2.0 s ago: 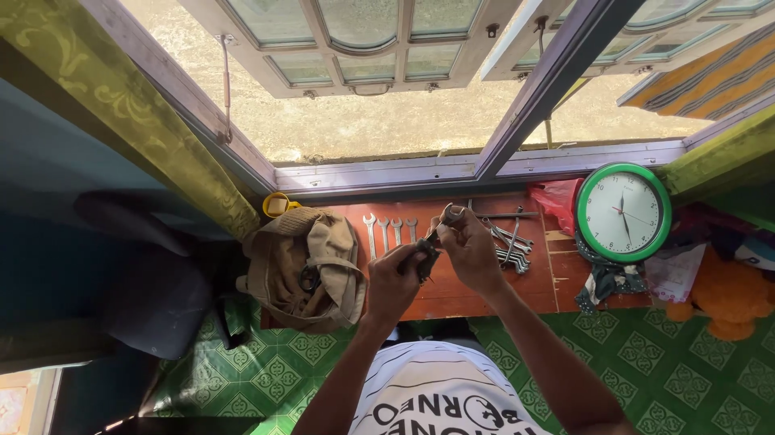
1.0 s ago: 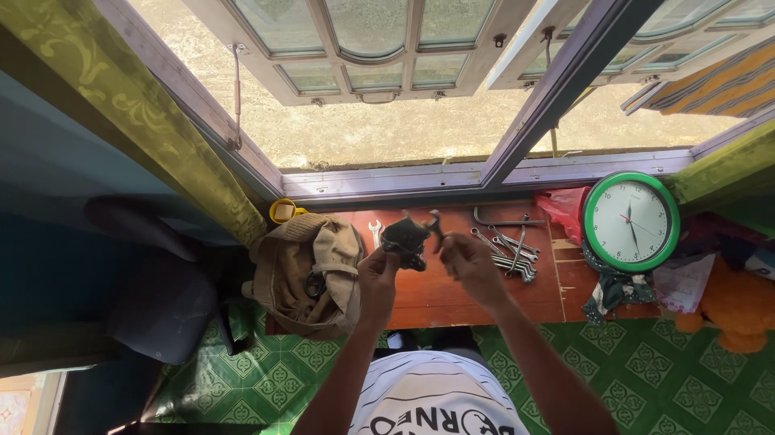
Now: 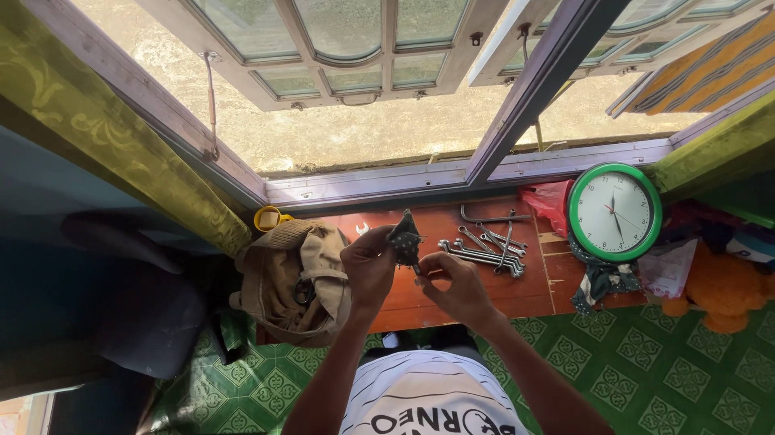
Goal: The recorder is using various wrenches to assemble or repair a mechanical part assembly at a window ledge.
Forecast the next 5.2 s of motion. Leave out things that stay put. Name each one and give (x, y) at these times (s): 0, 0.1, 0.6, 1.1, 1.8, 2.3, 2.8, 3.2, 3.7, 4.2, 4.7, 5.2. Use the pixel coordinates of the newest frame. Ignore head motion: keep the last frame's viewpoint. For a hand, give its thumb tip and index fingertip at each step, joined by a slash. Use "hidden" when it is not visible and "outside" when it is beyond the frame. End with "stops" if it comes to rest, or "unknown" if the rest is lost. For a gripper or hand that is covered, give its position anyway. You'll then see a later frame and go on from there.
silver open-end wrench: (412, 259) (414, 260) (415, 251) (419, 251) (422, 259) (418, 238) (420, 240) (413, 236) (394, 244) (415, 243) (417, 287) (468, 307)
small green polka-dot rag: (404, 239) (408, 240) (413, 230) (420, 242) (413, 238) (414, 253) (403, 274) (391, 273) (380, 278) (394, 280) (400, 265) (457, 285)
left hand: (397, 237)/(398, 225) (401, 236)/(402, 224) (407, 227)/(407, 215) (416, 243)/(420, 229) (411, 236)/(411, 217) (413, 246)/(417, 242) (402, 271)/(402, 260) (389, 269)/(389, 257) (374, 276)/(378, 271) (387, 276)/(389, 271) (401, 267)/(401, 247) (450, 282)/(454, 273)
right hand: (419, 280)/(420, 264) (420, 280)/(418, 262) (417, 273)/(408, 264) (419, 276)/(417, 267) (430, 263)/(423, 272) (443, 232)/(425, 230) (440, 217)/(430, 208) (414, 243)/(418, 234) (391, 254)/(392, 243) (412, 250)/(413, 240) (423, 275)/(415, 291) (475, 296)/(464, 302)

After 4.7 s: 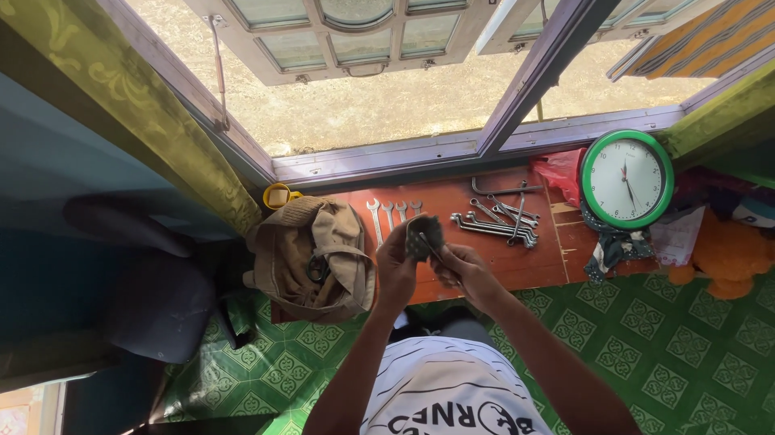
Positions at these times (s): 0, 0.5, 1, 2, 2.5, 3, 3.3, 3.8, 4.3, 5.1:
silver open-end wrench: (440, 260) (493, 277) (549, 302) (550, 317) (523, 281) (495, 262) (476, 246) (496, 221) (485, 196) (453, 202)
small green polka-dot rag: (423, 238) (482, 255) (542, 280) (557, 309) (533, 305) (487, 293) (455, 280) (421, 252) (437, 244) (430, 253)
left hand: (423, 240)/(423, 220) (475, 252)/(478, 243) (532, 275)/(536, 270) (544, 304)/(543, 297) (529, 299)/(522, 291) (484, 290)/(481, 285) (449, 276)/(452, 271) (416, 248)/(421, 248) (432, 240)/(433, 241) (427, 254)/(424, 252)
right hand: (444, 248)/(436, 265) (500, 266)/(487, 273) (556, 296)/(547, 312) (551, 332)/(543, 316) (553, 301)/(535, 288) (499, 252)/(485, 259) (479, 252)/(466, 238) (495, 224)/(490, 217) (487, 197)/(482, 195) (454, 200)/(454, 198)

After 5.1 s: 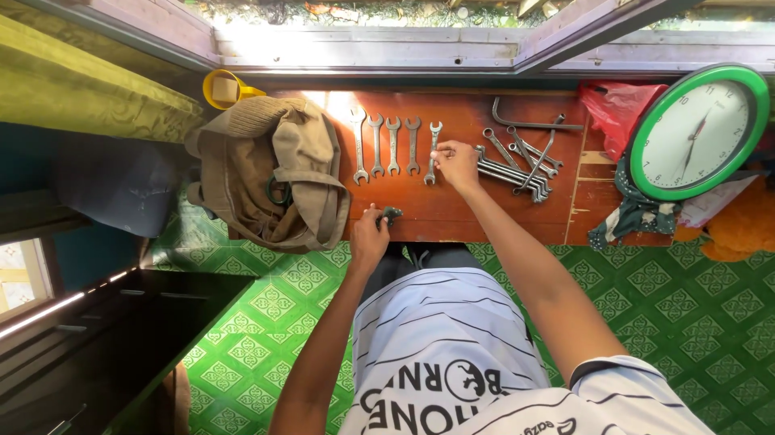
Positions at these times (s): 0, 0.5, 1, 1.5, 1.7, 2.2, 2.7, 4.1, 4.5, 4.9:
right hand: (433, 152)/(435, 148) (431, 150)/(432, 144) (433, 147)/(435, 142) (427, 151)/(435, 144) (427, 152)/(434, 144) (428, 155)/(434, 146) (426, 147)/(435, 139) (435, 173)/(439, 169) (421, 181)/(426, 164) (432, 155)/(440, 140)

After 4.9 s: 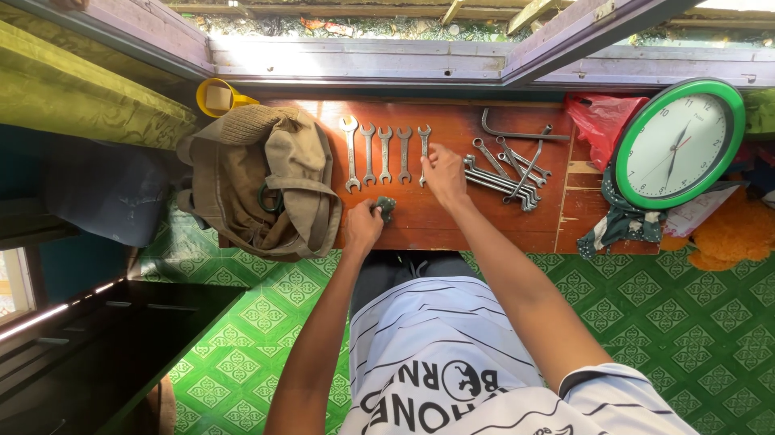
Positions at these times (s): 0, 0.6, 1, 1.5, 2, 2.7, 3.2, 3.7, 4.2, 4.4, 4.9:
silver open-end wrench: (425, 156) (423, 154) (423, 154) (424, 154) (404, 156) stops
small green polka-dot rag: (385, 208) (387, 210) (387, 211) (388, 211) (402, 200) (421, 198) (432, 198) (444, 191) (438, 173) (432, 171) (457, 163)
dark L-shaped wrench: (518, 134) (518, 134) (518, 134) (518, 134) (518, 134) (518, 134) (518, 134) (518, 134) (510, 132) (519, 135) (512, 170)
left hand: (378, 208)/(376, 206) (378, 208)/(377, 207) (378, 208)/(377, 208) (378, 209)/(378, 209) (397, 200)/(393, 200) (414, 198)/(410, 196) (426, 198)/(423, 194) (438, 188)/(435, 186) (429, 169)/(431, 168) (421, 166)/(424, 166) (439, 161)/(452, 159)
right hand: (423, 158)/(431, 144) (420, 157)/(429, 139) (419, 157)/(428, 138) (421, 158)/(430, 138) (482, 162)/(483, 163) (485, 188)/(494, 172) (513, 187)/(527, 176) (521, 153)/(527, 145) (516, 137)/(511, 127) (525, 140)/(522, 132) (517, 195)/(510, 188)

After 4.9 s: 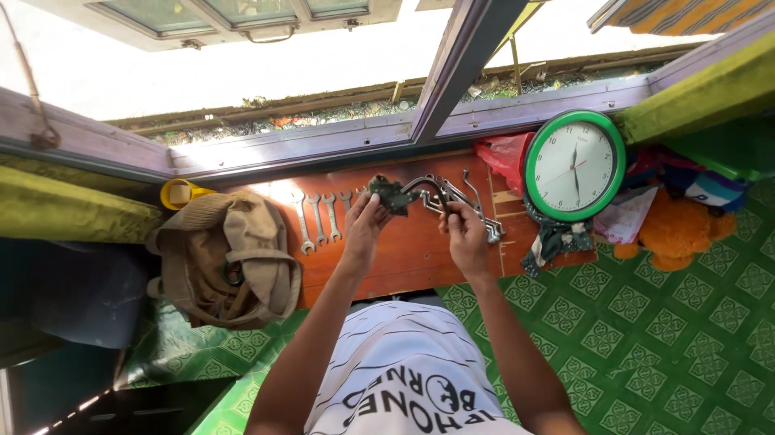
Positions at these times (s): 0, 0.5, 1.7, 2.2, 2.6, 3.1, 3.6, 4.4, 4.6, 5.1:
small green polka-dot rag: (389, 196) (380, 296) outside (308, 434) (307, 423) (337, 424) (361, 360) (398, 326) (387, 321) (333, 343)
dark L-shaped wrench: (438, 193) (422, 293) outside (305, 428) (288, 397) (339, 400) (392, 307) (405, 267) (391, 265) (365, 287)
left hand: (374, 197)/(384, 193) (373, 286)/(391, 275) (304, 432)/(335, 418) outside/(320, 416) (292, 434)/(318, 402) (331, 424)/(341, 423) (348, 355)/(368, 348) (383, 319)/(395, 328) (373, 318)/(392, 318) (340, 343)/(327, 313)
right hand: (449, 213)/(442, 208) (416, 297)/(429, 288) (350, 418)/outside (337, 434)/outside (332, 412)/(334, 422) (336, 407)/(326, 389) (399, 300)/(400, 284) (403, 275)/(399, 259) (388, 294)/(379, 261) (357, 299)/(360, 275)

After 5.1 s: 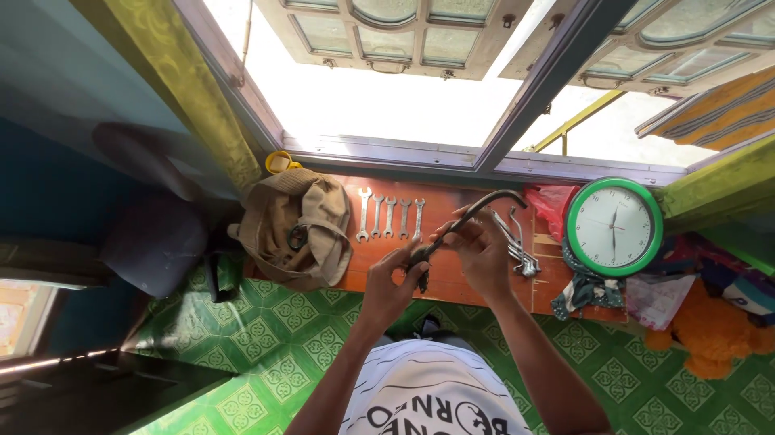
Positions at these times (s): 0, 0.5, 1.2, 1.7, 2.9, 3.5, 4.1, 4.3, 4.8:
small green polka-dot rag: (419, 265) (377, 272) (381, 268) (398, 240) (385, 252) (382, 261) (390, 260) (395, 253) (377, 246)
dark L-shaped wrench: (464, 217) (419, 216) (415, 238) (433, 233) (410, 273) (419, 265) (418, 264) (421, 263) (434, 252)
left hand: (427, 265)/(420, 239) (378, 263)/(380, 256) (383, 273)/(389, 248) (387, 243)/(392, 221) (384, 238)/(393, 220) (377, 236)/(382, 232) (375, 248)/(392, 245) (385, 250)/(391, 249) (371, 255)/(381, 243)
right hand: (447, 235)/(456, 215) (408, 226)/(410, 211) (406, 251)/(413, 237) (425, 242)/(423, 229) (416, 280)/(424, 280) (424, 267)/(449, 256) (430, 269)/(433, 281) (433, 265)/(436, 274) (440, 264)/(433, 282)

